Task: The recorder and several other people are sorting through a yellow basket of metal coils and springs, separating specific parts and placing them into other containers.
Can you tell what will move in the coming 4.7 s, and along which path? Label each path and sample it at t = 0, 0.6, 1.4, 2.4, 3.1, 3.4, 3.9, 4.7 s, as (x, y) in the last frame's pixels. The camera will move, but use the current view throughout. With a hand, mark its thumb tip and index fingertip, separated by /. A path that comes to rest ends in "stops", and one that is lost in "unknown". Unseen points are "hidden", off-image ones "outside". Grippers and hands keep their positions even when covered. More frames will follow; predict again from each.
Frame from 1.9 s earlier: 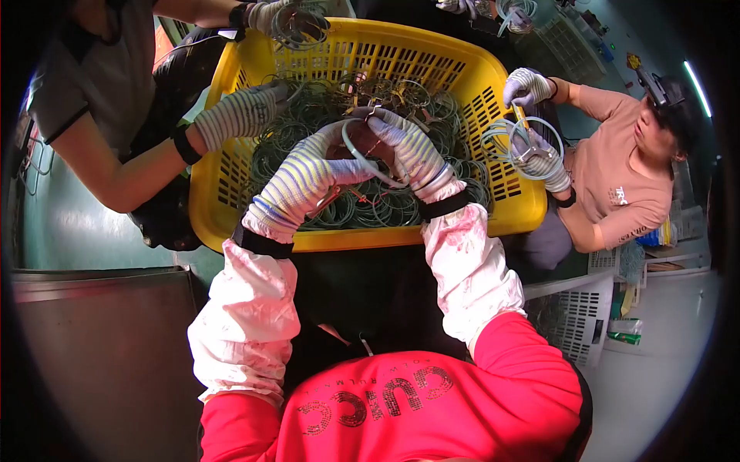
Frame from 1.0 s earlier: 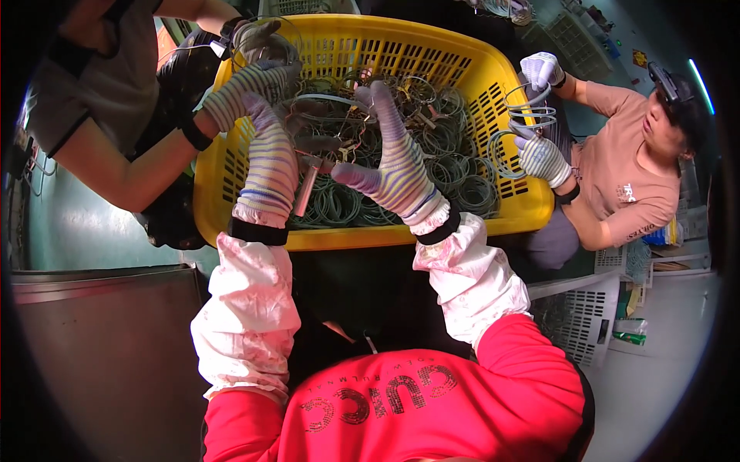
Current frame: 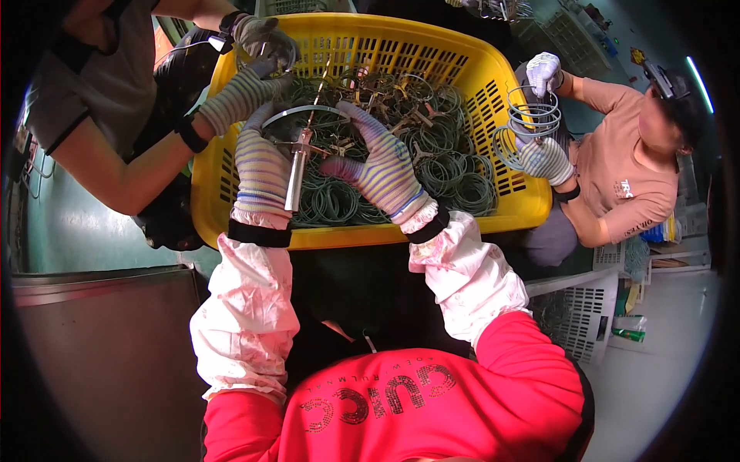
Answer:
metal pronged rack with handle: (303, 141) (311, 138) (353, 137) (334, 117) (318, 122) (322, 120) (314, 124) (316, 126)
pale blue metal ring: (305, 125) (306, 122) (360, 128) (345, 102) (330, 109) (336, 106) (328, 115) (324, 116)
pale blue metal ring: hidden hidden hidden hidden hidden hidden (389, 129) (416, 105)
left hand: (269, 117)/(285, 112) (268, 98)/(284, 92) (314, 98)/(331, 82) (300, 76)/(290, 69) (301, 75)/(300, 67) (300, 77)/(294, 57) (301, 85)/(286, 60) (320, 92)/(297, 66)
right hand: (321, 171)/(344, 104) (328, 159)/(338, 128) (371, 111)/(366, 96) (360, 198)/(354, 186) (366, 223)/(370, 220) (348, 176)/(344, 176) (388, 111)/(391, 99) (450, 89)/(441, 85)

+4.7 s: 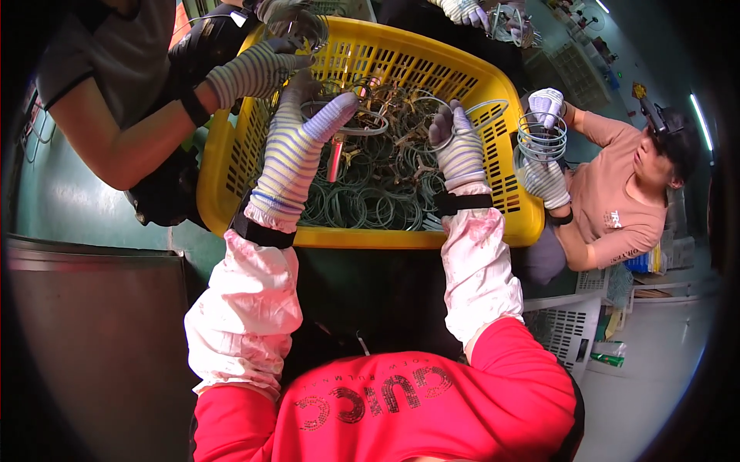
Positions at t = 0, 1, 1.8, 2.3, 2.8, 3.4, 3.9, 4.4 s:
metal pronged rack with handle: (340, 129) (374, 131) (383, 139) (366, 146) (347, 148) stops
pale blue metal ring: (349, 120) (369, 135) (393, 138) (373, 146) (356, 135) (348, 131) (346, 132) (352, 137)
pale blue metal ring: (425, 121) (444, 119) (423, 125) (383, 105) (358, 94) (348, 114) (347, 115) (355, 121)
pale blue metal ring: (481, 118) (451, 112) (429, 116) (480, 124) (386, 178) (375, 170) (379, 168) (400, 184)
left hand: (353, 97)/(327, 68) (395, 158)/(358, 92) (400, 163)/(378, 82) (376, 119)/(357, 83) (315, 92)/(341, 94) (284, 84)/(332, 97) (301, 90)/(333, 98) (308, 85)/(345, 89)
right hand: (459, 109)/(451, 104) (421, 109)/(408, 108) (406, 112)/(394, 114) (462, 107)/(447, 91) (377, 172)/(408, 84) (370, 159)/(382, 110) (360, 170)/(379, 98) (383, 158)/(383, 112)

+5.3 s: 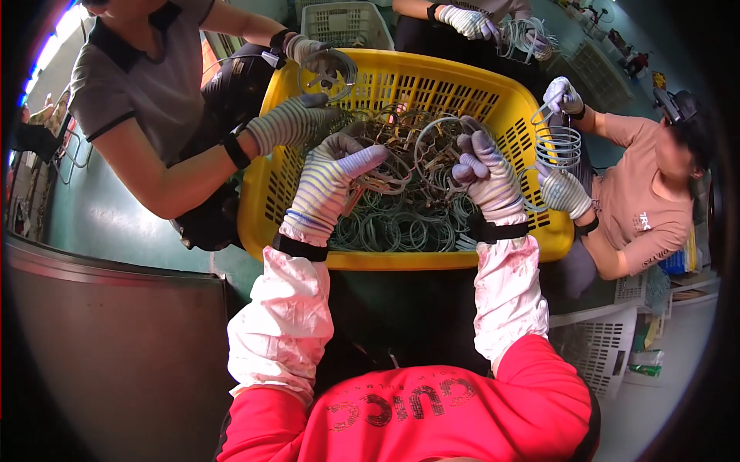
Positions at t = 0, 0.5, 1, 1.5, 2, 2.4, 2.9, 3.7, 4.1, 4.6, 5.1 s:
metal pronged rack with handle: (372, 179) (395, 182) (396, 175) (392, 170) (394, 174) (412, 162) (408, 159) (407, 157) (403, 146) (398, 148) (396, 160)
pale blue metal ring: (382, 179) (399, 193) hidden hidden hidden (426, 153) (416, 157) hidden hidden hidden hidden
pale blue metal ring: (387, 167) hidden hidden hidden hidden (438, 145) (429, 148) hidden hidden hidden hidden
pale blue metal ring: (445, 155) (452, 152) (422, 172) (416, 170) (400, 146) (466, 135) (461, 134) (411, 138) (402, 136) (403, 144) (404, 153)
left hand: (373, 148)/(363, 148) (408, 173)/(387, 175) (425, 202)/(403, 191) (407, 181)/(394, 132) (392, 159)/(387, 122) (259, 294)/(216, 269) (284, 320)/(250, 291) (350, 178)/(315, 124) (393, 144)/(375, 110) (389, 147)/(365, 109) (393, 179)/(386, 135)
right hand: (481, 133)/(465, 123) (446, 140)/(432, 137) (425, 148)/(408, 148) (419, 153)/(409, 147) (416, 156)/(398, 157) (465, 143)/(429, 141) (456, 142)/(421, 140) (445, 142)/(425, 134) (435, 137)/(424, 122) (448, 134)/(419, 129) (443, 138)/(423, 141)

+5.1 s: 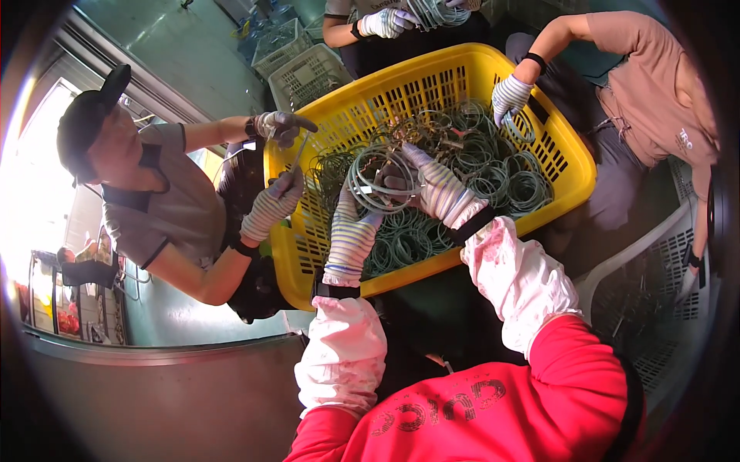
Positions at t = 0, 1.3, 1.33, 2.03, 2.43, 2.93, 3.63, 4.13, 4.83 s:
metal pronged rack with handle: (379, 185) (358, 177) (361, 177) (360, 179) (358, 179) (325, 203) (344, 207) (332, 213) (341, 195)
pale blue metal ring: (383, 176) (350, 151) (356, 151) (359, 154) (358, 161) (307, 197) (321, 221) (307, 240) (307, 201)
left hand: (384, 202)/(364, 167) (376, 193)/(363, 165) (379, 194)/(366, 165) (378, 187)/(372, 177) (362, 184)/(358, 170) (331, 180)/(341, 168) (360, 179)/(343, 168) (322, 189)/(346, 175) (332, 177)/(363, 175)
right hand: (408, 145)/(393, 157) (383, 180)/(392, 131) (381, 186)/(392, 128) (379, 182)/(383, 152) (417, 146)/(422, 117) (387, 169)/(364, 135) (382, 162)/(390, 116) (397, 146)/(437, 103) (408, 147)/(427, 135)

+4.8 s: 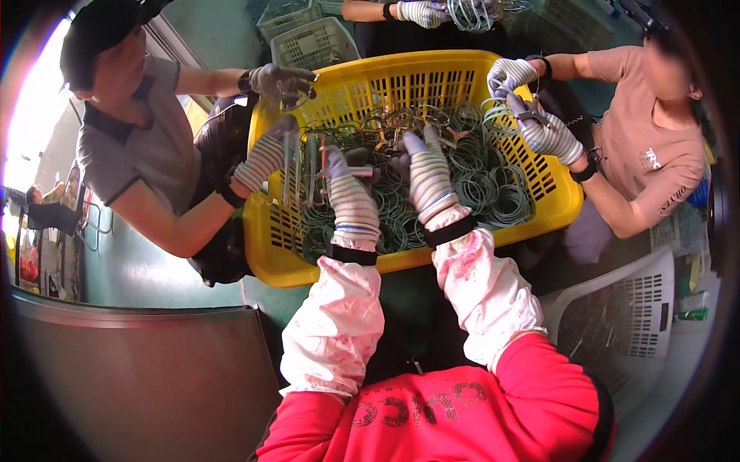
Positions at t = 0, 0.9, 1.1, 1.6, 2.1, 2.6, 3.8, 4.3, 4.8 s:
metal pronged rack with handle: (324, 171) (332, 147) (328, 149) (332, 148) (319, 155) (316, 154) (375, 179) stops
pale blue metal ring: hidden (331, 140) (325, 142) (328, 138) (318, 144) (312, 142) (369, 177) (378, 185) (375, 181)
pale blue metal ring: hidden (330, 130) (323, 130) (326, 126) (315, 132) (308, 130) (382, 172) (392, 181) (388, 177)
pale blue metal ring: (287, 171) (328, 119) (320, 118) (323, 114) (311, 119) (303, 119) (395, 166) (404, 175) (401, 171)
pale blue metal ring: hidden hidden hidden hidden hidden hidden (439, 145) (427, 163) (421, 163)
left hand: (318, 150)/(351, 154) (351, 151)/(345, 154) (344, 157)/(339, 152) (351, 164)/(343, 147) (282, 152)/(330, 150) (268, 156)/(325, 147) (390, 214)/(379, 192) (394, 215)/(385, 208) (388, 203)/(380, 201)
right hand: (404, 135)/(424, 128) (406, 141)/(404, 130) (398, 185)/(400, 181) (414, 226)/(407, 216) (417, 220)/(417, 217) (417, 226)/(413, 215) (416, 125)/(404, 119) (403, 141)/(393, 131) (405, 135)/(390, 128)

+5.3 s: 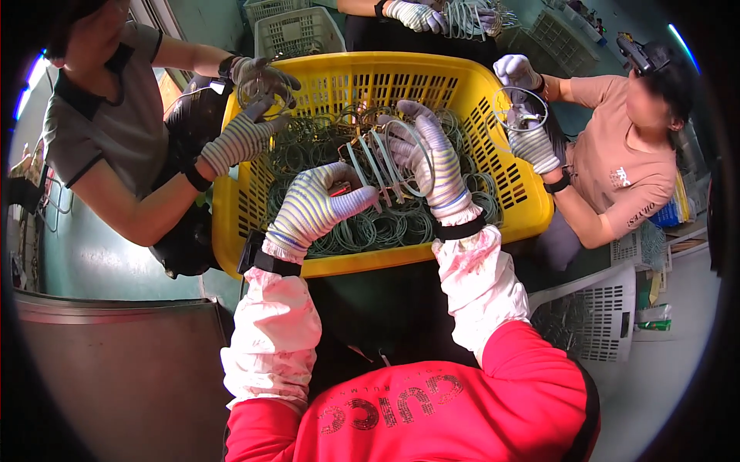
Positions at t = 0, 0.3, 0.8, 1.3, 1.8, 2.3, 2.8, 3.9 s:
metal pronged rack with handle: (364, 173) (362, 171) (346, 156) (304, 140) (302, 140) (314, 137) (321, 150) (331, 161)
pale blue metal ring: (362, 176) (359, 174) (344, 160) (303, 127) (300, 130) (313, 129) (318, 149) (328, 163)
pale blue metal ring: (377, 170) (373, 168) (354, 148) (305, 116) (301, 118) (314, 115) (322, 135) (338, 152)
pale blue metal ring: (390, 165) (386, 163) (365, 138) (307, 106) (301, 105) (315, 102) (326, 121) (347, 144)
pale blue metal ring: (407, 157) (400, 156) (375, 128) (308, 94) (299, 88) (317, 87) (331, 106) (357, 136)
left hand: (372, 191)/(359, 191) (370, 187)/(355, 188) (346, 161)/(345, 173) (271, 136)/(308, 148) (265, 137)/(303, 143) (271, 137)/(311, 143) (288, 144)/(319, 154) (341, 176)/(334, 174)
right hand: (416, 117)/(400, 106) (411, 120)/(378, 114) (479, 108)/(432, 87) (350, 178)/(399, 92) (355, 221)/(353, 210) (357, 215)/(358, 206) (389, 133)/(393, 117) (421, 115)/(422, 114)

